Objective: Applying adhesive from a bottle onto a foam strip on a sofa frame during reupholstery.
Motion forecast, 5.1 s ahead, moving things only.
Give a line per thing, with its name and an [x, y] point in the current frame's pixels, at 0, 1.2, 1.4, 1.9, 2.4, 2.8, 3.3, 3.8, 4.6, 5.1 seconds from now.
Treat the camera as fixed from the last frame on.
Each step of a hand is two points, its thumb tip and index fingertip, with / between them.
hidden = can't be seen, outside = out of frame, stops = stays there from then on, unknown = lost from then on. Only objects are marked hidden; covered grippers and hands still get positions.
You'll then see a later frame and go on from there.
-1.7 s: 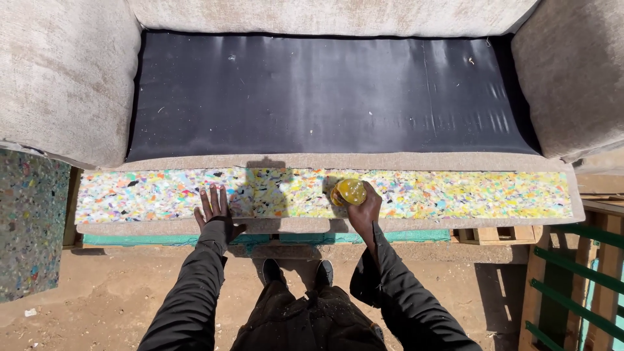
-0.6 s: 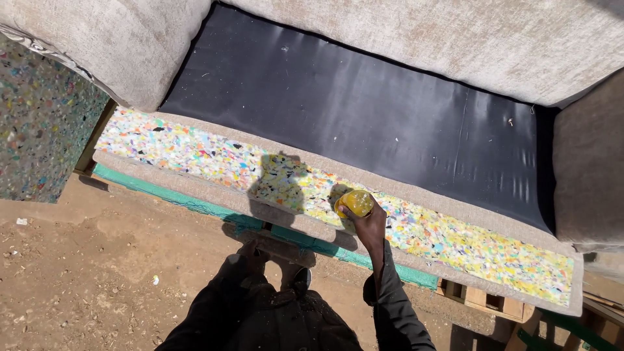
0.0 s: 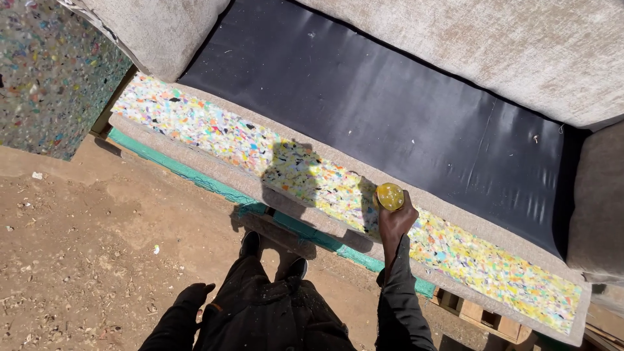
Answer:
plastic bottle of yellow adhesive: [389, 197] [410, 206] [368, 217] [423, 224] [431, 220] [433, 217] [414, 232] [411, 236] [421, 246] [445, 253]
left hand: [214, 285]/[208, 297] [217, 275]/[210, 278] [219, 273]/[215, 279] [219, 278]/[216, 285] [224, 267]/[216, 268] [222, 273]/[219, 283] [216, 271]/[212, 280] [218, 268]/[214, 275] [220, 269]/[214, 274] [229, 264]/[224, 269]
right hand: [380, 196]/[384, 198] [400, 205]/[406, 206] [362, 213]/[377, 207] [407, 223]/[423, 216] [411, 215]/[426, 215] [424, 216]/[425, 218] [401, 226]/[413, 227] [405, 228]/[416, 235] [416, 238]/[426, 241] [433, 246]/[439, 251]

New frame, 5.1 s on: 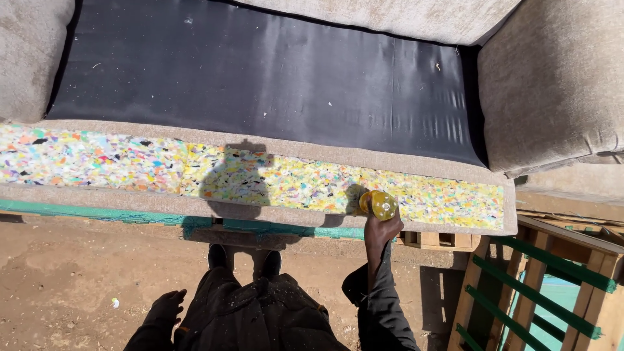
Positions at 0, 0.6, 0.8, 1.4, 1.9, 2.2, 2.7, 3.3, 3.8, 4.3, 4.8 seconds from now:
plastic bottle of yellow adhesive: [380, 204] [318, 225] [324, 211] [334, 173] [348, 159] [352, 180] [348, 155] [347, 165] [335, 177] [324, 183] [316, 161]
left hand: [186, 290]/[185, 296] [327, 241]/[331, 201] [334, 223]/[339, 200] [344, 196]/[342, 176] [362, 172]/[352, 159] [364, 191]/[359, 175] [361, 166]/[349, 152] [357, 176]/[348, 163] [345, 184]/[338, 170] [326, 175]/[330, 173] [331, 171]/[322, 157]
right hand: [368, 201]/[376, 204] [320, 236]/[331, 211] [347, 239]/[365, 213] [373, 323]/[376, 318] [365, 326]/[364, 324] [370, 334]/[369, 331] [366, 332]/[365, 329] [365, 321]/[363, 319] [362, 314]/[360, 312] [360, 315]/[359, 312] [356, 314]/[355, 312]

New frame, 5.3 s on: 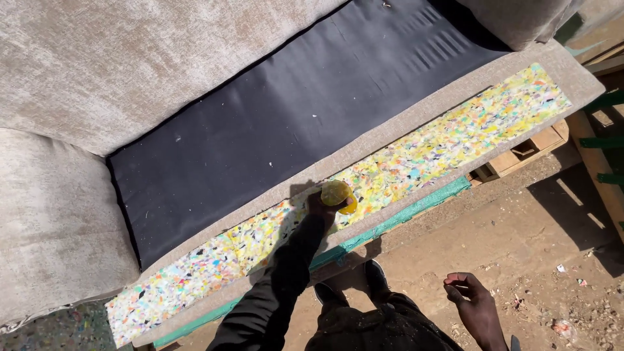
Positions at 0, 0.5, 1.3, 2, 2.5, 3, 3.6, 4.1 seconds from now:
plastic bottle of yellow adhesive: [337, 196] [319, 188] [310, 192] [312, 201] [276, 197] [258, 206] [301, 214] [312, 227]
left hand: [349, 195]/[337, 186] [333, 190]/[320, 185] [325, 191]/[313, 186] [325, 203]/[312, 200] [278, 199]/[274, 195] [266, 205]/[262, 202] [316, 216]/[305, 210] [328, 231]/[316, 216]
right hand: [447, 287]/[446, 282] [438, 281]/[436, 277] [435, 288]/[433, 282] [435, 296]/[433, 292] [440, 304]/[439, 298] [436, 296]/[435, 290] [427, 289]/[425, 284] [407, 278]/[406, 275]

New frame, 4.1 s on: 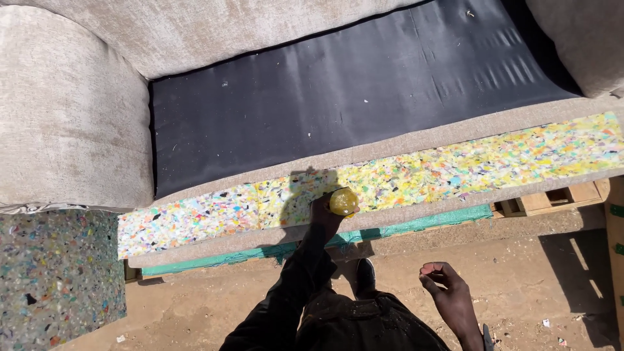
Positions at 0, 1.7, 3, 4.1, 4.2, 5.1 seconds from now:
plastic bottle of yellow adhesive: [343, 202] [327, 185] [322, 180] [295, 188] [273, 211] [231, 178]
left hand: [359, 210]/[349, 192] [227, 343]/[228, 343] outside outside outside [190, 330]/[194, 329]
right hand: [422, 276]/[422, 273] [313, 189]/[333, 176] [305, 185]/[324, 178] [280, 193]/[299, 190] [259, 217]/[270, 209] [218, 185]/[236, 175]

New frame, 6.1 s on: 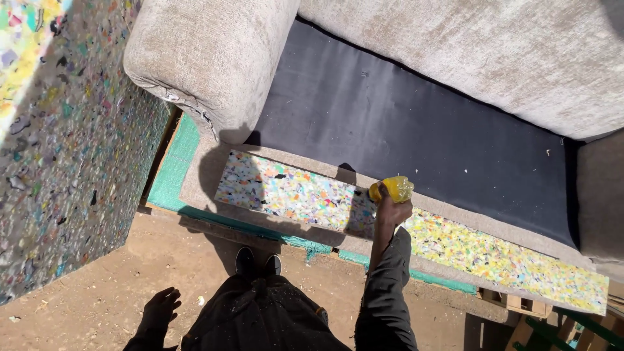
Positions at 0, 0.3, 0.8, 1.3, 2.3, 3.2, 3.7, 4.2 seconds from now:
plastic bottle of yellow adhesive: [392, 190] [389, 187] [377, 183] [347, 180] [275, 155] [229, 163] [238, 146] [224, 185]
long thin multicoloured foam strip: [402, 225] [402, 225] [402, 225] [380, 220] [387, 225] [380, 221] [378, 222] [375, 222]
left hand: [179, 293]/[177, 288] [184, 320]/[181, 318] [191, 318]/[187, 315] [230, 202]/[217, 189] [242, 208]/[227, 192] [241, 224]/[226, 194] [236, 218]/[226, 200] [230, 217]/[225, 200]
right hand: [380, 184]/[395, 190] [375, 181]/[389, 189] [363, 177]/[376, 182] [334, 174]/[352, 179] [258, 151]/[278, 153] [207, 170]/[228, 160] [219, 148]/[239, 141] [205, 192]/[222, 180]

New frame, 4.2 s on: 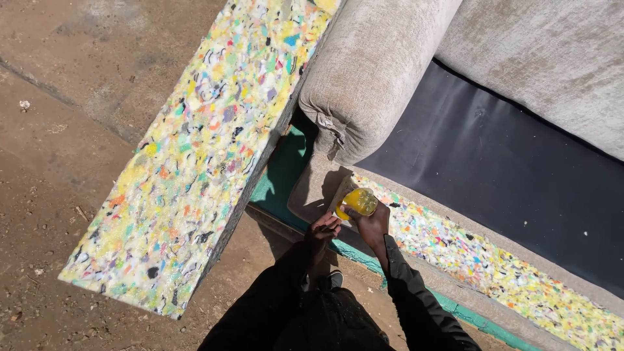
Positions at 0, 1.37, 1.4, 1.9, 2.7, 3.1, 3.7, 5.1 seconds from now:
plastic bottle of yellow adhesive: [357, 204] [370, 212] [378, 215] [380, 224] [384, 231] [414, 241] [385, 235] [395, 244]
long thin multicoloured foam strip: [487, 267] [495, 265] [495, 266] [489, 268] [489, 266] [487, 267] [498, 275] [498, 275]
left hand: [338, 231]/[331, 213] [338, 227]/[333, 210] [337, 228]/[332, 210] [335, 229]/[329, 211] [339, 231]/[335, 217] [335, 229]/[332, 216] [389, 259]/[394, 223] [411, 247]/[387, 232]
right hand: [341, 208]/[355, 199] [357, 214]/[374, 209] [362, 215]/[378, 211] [364, 224]/[383, 218] [369, 226]/[388, 226] [400, 234]/[417, 237] [390, 254]/[424, 211] [504, 336]/[506, 312]

